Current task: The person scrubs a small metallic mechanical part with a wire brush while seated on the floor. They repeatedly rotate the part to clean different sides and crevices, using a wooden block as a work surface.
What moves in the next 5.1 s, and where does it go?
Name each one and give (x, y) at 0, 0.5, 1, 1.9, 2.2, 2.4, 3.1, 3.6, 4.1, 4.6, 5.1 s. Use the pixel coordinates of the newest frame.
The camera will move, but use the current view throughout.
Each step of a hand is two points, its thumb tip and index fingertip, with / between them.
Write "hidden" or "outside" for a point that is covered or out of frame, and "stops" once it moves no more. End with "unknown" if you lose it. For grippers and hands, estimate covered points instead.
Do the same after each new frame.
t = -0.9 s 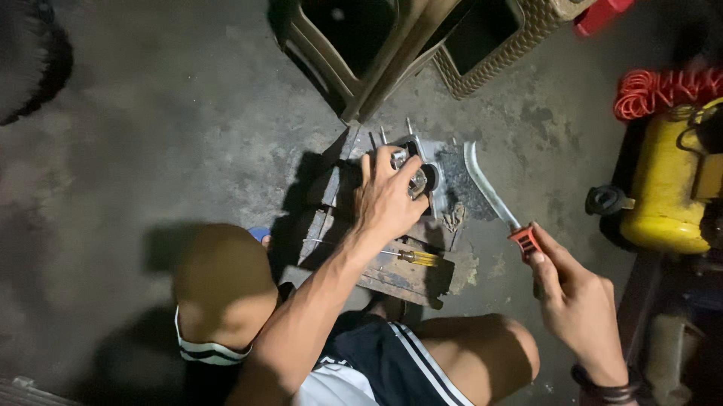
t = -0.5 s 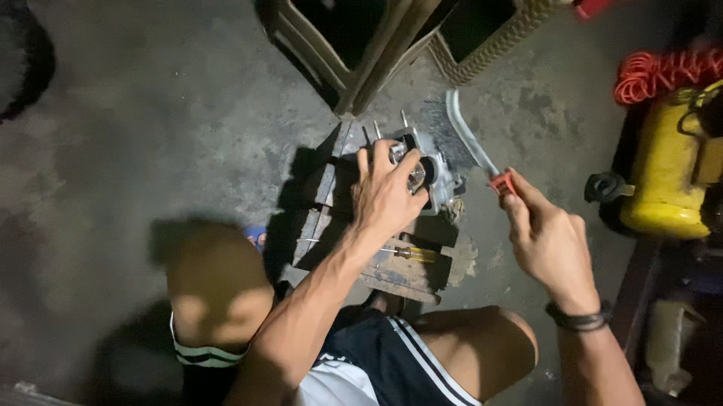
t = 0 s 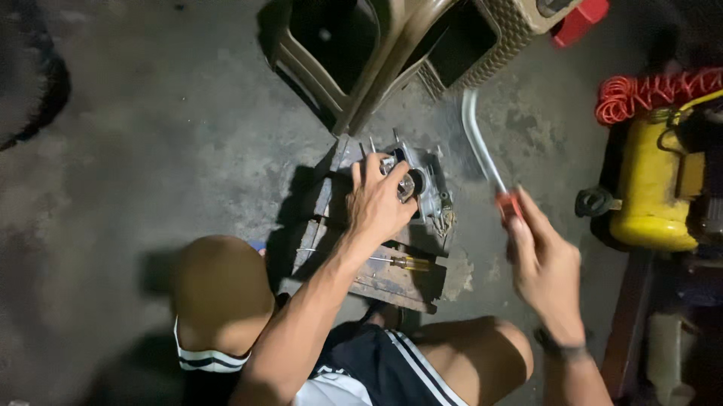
wire brush with red handle: (491, 173) (467, 176) (479, 214) (474, 193) (469, 180) (475, 188) (467, 171) (486, 216) (481, 199) (471, 180) (588, 191)
right hand: (513, 227)/(515, 191) (488, 217)/(487, 191) (506, 255)/(504, 225) (493, 233)/(494, 206) (488, 220)/(489, 196) (494, 227)/(494, 201) (493, 208)/(489, 188) (509, 254)/(507, 223) (503, 229)/(496, 206) (490, 217)/(490, 191) (573, 240)/(574, 216)

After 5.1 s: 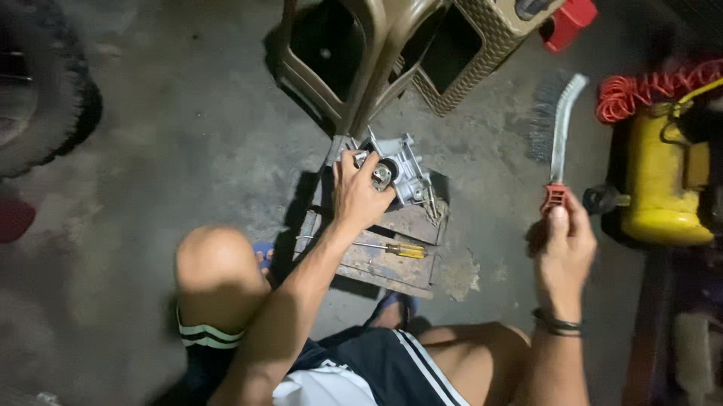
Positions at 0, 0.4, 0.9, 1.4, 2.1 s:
wire brush with red handle: (558, 165) (554, 181) (591, 178) (590, 174) (582, 169)
silver metal engine cylinder head: (390, 170) (389, 169) (387, 170) (386, 169) (407, 185)
left hand: (390, 189)/(380, 159) (391, 188)/(379, 158) (390, 184)/(379, 155) (385, 180)/(380, 161) (407, 196)/(401, 176)
right hand: (548, 212)/(550, 191) (549, 219)/(547, 210) (567, 215)/(573, 202) (563, 209)/(574, 202) (556, 205)/(573, 198)

